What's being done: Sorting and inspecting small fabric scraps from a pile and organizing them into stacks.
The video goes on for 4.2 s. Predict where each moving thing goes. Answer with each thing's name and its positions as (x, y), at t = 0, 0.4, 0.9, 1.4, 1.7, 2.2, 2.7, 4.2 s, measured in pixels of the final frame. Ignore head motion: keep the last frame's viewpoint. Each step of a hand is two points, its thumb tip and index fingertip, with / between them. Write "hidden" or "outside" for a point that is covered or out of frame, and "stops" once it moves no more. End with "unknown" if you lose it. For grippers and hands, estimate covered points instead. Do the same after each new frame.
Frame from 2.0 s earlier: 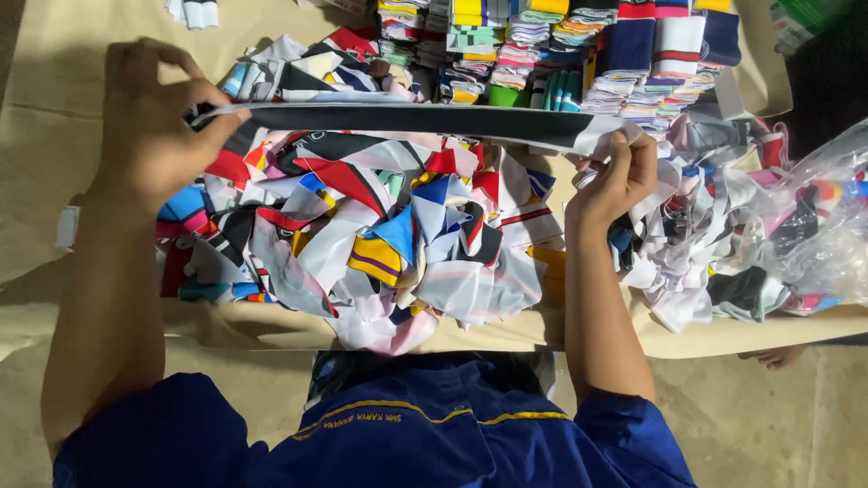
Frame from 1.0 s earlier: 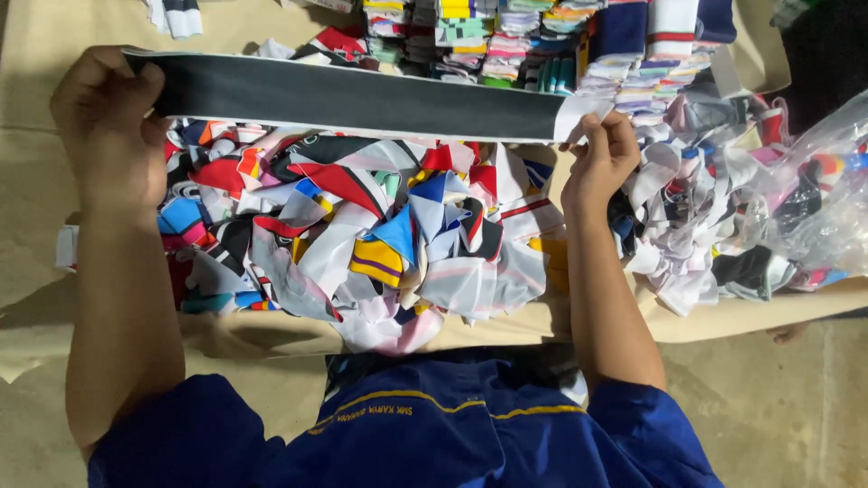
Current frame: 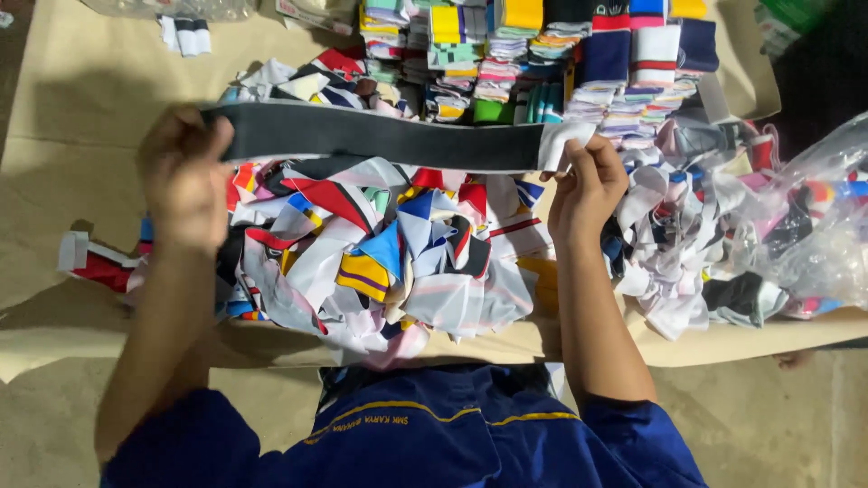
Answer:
black fabric strip with white edges: (393, 138) (451, 162) (418, 178) (441, 177) (457, 186) (463, 187) (443, 176) (456, 158)
left hand: (230, 127)/(208, 130) (395, 165)/(386, 149) (421, 160)/(418, 156) (432, 186)/(441, 172) (456, 172)/(461, 162) (425, 168)/(415, 160) (415, 159)/(405, 150) (398, 139)/(403, 124)
right hand: (570, 143)/(567, 149) (549, 147)/(550, 142) (430, 176)/(423, 162) (531, 154)/(541, 128) (457, 193)/(462, 153) (471, 194)/(477, 181) (474, 199)/(478, 187) (520, 178)/(510, 153)

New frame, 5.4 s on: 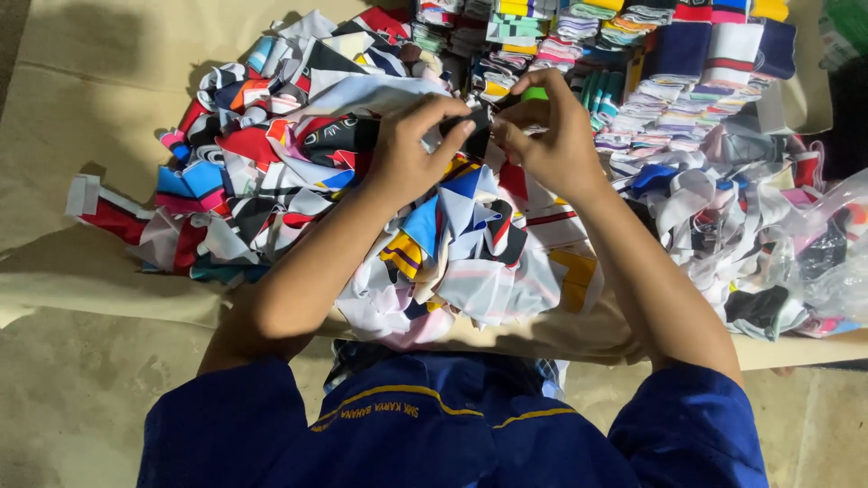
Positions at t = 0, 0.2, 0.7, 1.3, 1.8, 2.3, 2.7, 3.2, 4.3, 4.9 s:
black fabric strip with white edges: (471, 133) (510, 159) (502, 159) (508, 169) (503, 161) (523, 148) (509, 164) (496, 158) (490, 170) (498, 157)
left hand: (472, 126)/(472, 118) (511, 176)/(517, 180) (479, 148)/(504, 127) (492, 156)/(520, 147) (484, 153)/(490, 134) (481, 153)/(505, 157) (477, 167)/(500, 160) (490, 157)/(495, 153) (488, 172)/(501, 158) (492, 158)/(505, 130)
right hand: (497, 124)/(515, 97) (497, 182)/(513, 118) (519, 173)/(518, 162) (513, 185)/(517, 161) (525, 179)/(521, 157) (552, 138)/(554, 126) (522, 154)/(526, 148) (507, 173)/(498, 162) (505, 173)/(507, 162) (506, 171)/(515, 166)

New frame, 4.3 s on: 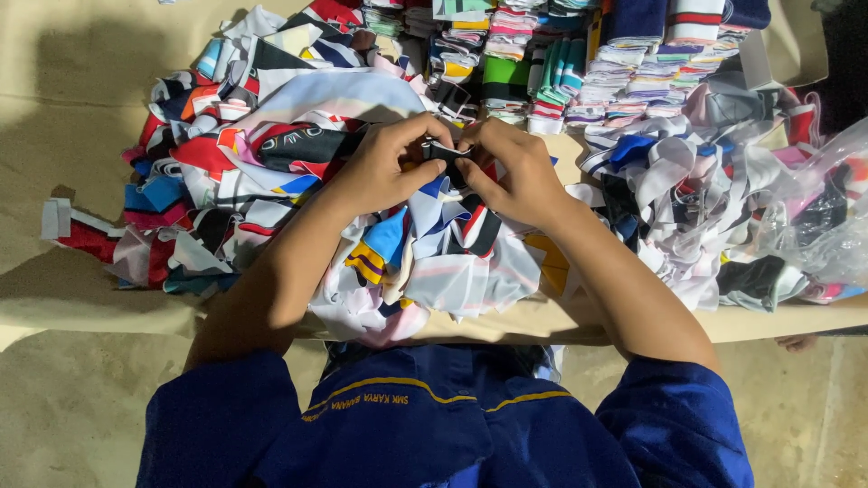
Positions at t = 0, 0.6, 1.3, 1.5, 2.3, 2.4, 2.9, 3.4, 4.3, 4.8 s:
black fabric strip with white edges: (446, 157) (450, 143) (459, 146) (455, 148) (454, 136) (454, 133) (461, 143) (498, 96) (507, 75) (509, 79)
left hand: (444, 160)/(455, 144) (443, 145)/(453, 114) (442, 140)/(445, 138) (439, 137)/(442, 132) (436, 135)/(432, 133) (436, 134)/(430, 131) (462, 137)/(454, 127) (488, 81)/(477, 77) (498, 68)/(494, 73) (494, 77)/(489, 62)
right hand: (463, 159)/(463, 147) (462, 157)/(470, 151) (458, 158)/(462, 140) (456, 158)/(460, 147) (449, 157)/(456, 147) (453, 151)/(461, 139) (455, 149)/(457, 142) (524, 98)/(515, 103) (579, 76)/(572, 74) (504, 124)/(499, 74)

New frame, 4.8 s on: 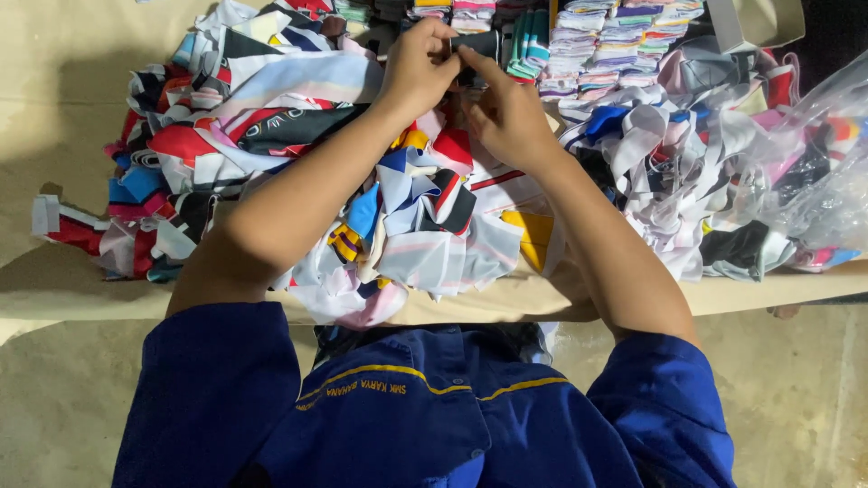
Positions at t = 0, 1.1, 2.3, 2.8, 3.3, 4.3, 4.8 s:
black fabric strip with white edges: (475, 57) (457, 67) (486, 68) (466, 77) (447, 86) (448, 91) (455, 83)
left hand: (462, 58)/(457, 42) (454, 74)/(456, 68) (491, 89)/(501, 67) (486, 60)/(492, 52) (443, 42)/(440, 39) (446, 99)/(448, 84) (466, 87)/(469, 71)
right hand: (470, 102)/(461, 51) (460, 114)/(466, 48) (523, 55)/(524, 34) (532, 39)/(526, 38) (505, 61)/(504, 67) (501, 65)/(500, 66) (466, 101)/(468, 62)

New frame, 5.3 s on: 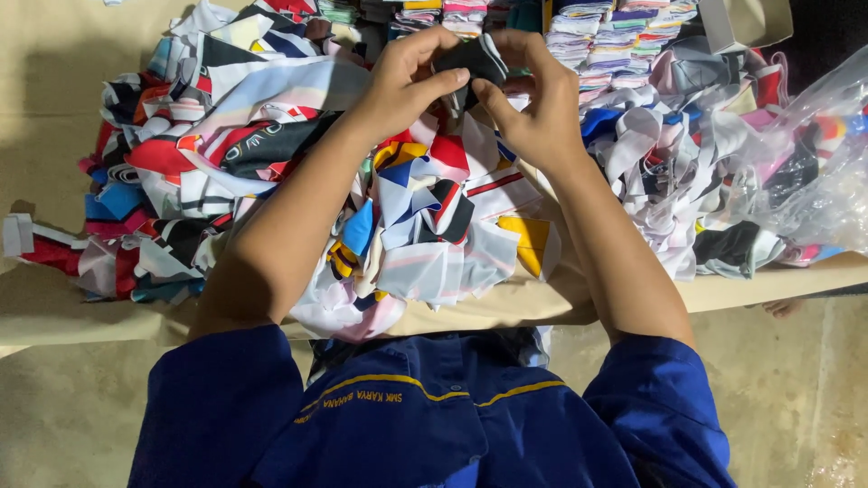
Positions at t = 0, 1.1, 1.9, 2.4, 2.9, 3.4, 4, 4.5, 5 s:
black fabric strip with white edges: (469, 68) (458, 62) (461, 63) (471, 73) (469, 52) (465, 78) (463, 79) (460, 85) (460, 90)
left hand: (465, 77)/(467, 66) (449, 48)/(459, 50) (463, 62)/(457, 58) (464, 69)/(457, 87) (436, 33)/(426, 43) (463, 68)/(448, 66) (468, 76)/(452, 71) (470, 76)/(453, 71) (466, 82)/(455, 76)
right hand: (478, 81)/(490, 50) (472, 83)/(480, 71) (476, 73)/(501, 53) (468, 84)/(491, 86) (508, 60)/(511, 69) (471, 86)/(484, 80) (468, 84)/(478, 78) stops

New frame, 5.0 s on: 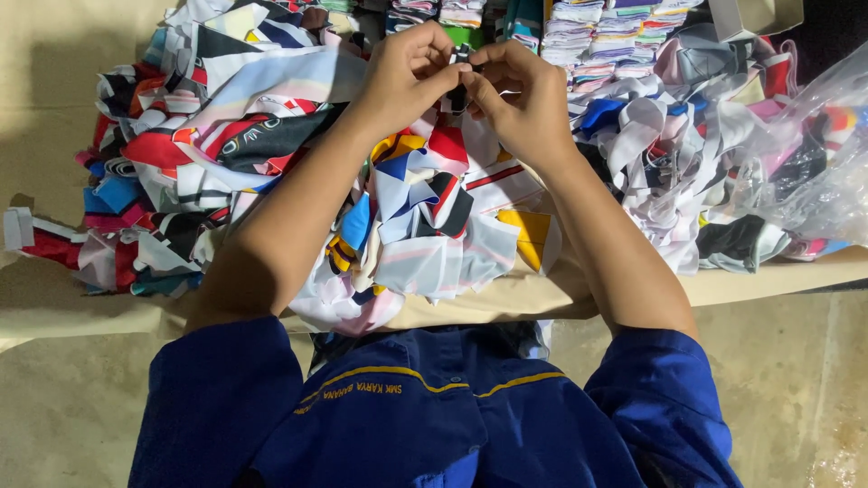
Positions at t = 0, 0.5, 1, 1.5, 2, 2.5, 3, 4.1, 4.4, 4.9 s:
black fabric strip with white edges: (460, 79) (463, 86) (469, 80) (476, 63) (464, 74) (470, 63) (466, 57) (477, 46) stops
left hand: (467, 71)/(455, 64) (461, 82)/(459, 66) (466, 81)/(462, 71) (461, 64)/(461, 40) (469, 63)/(458, 61) (474, 66)/(458, 68) (460, 55)/(458, 33) (470, 59)/(478, 44) (463, 48)/(472, 45) (460, 45)/(475, 25)
right hand: (465, 74)/(472, 68) (462, 79)/(469, 69) (479, 88)/(474, 33) (463, 77)/(478, 65) (458, 88)/(474, 76) (470, 76)/(479, 72) (469, 76)/(468, 64) (490, 51)/(484, 51) (489, 51)/(486, 57) (496, 47)/(491, 58)

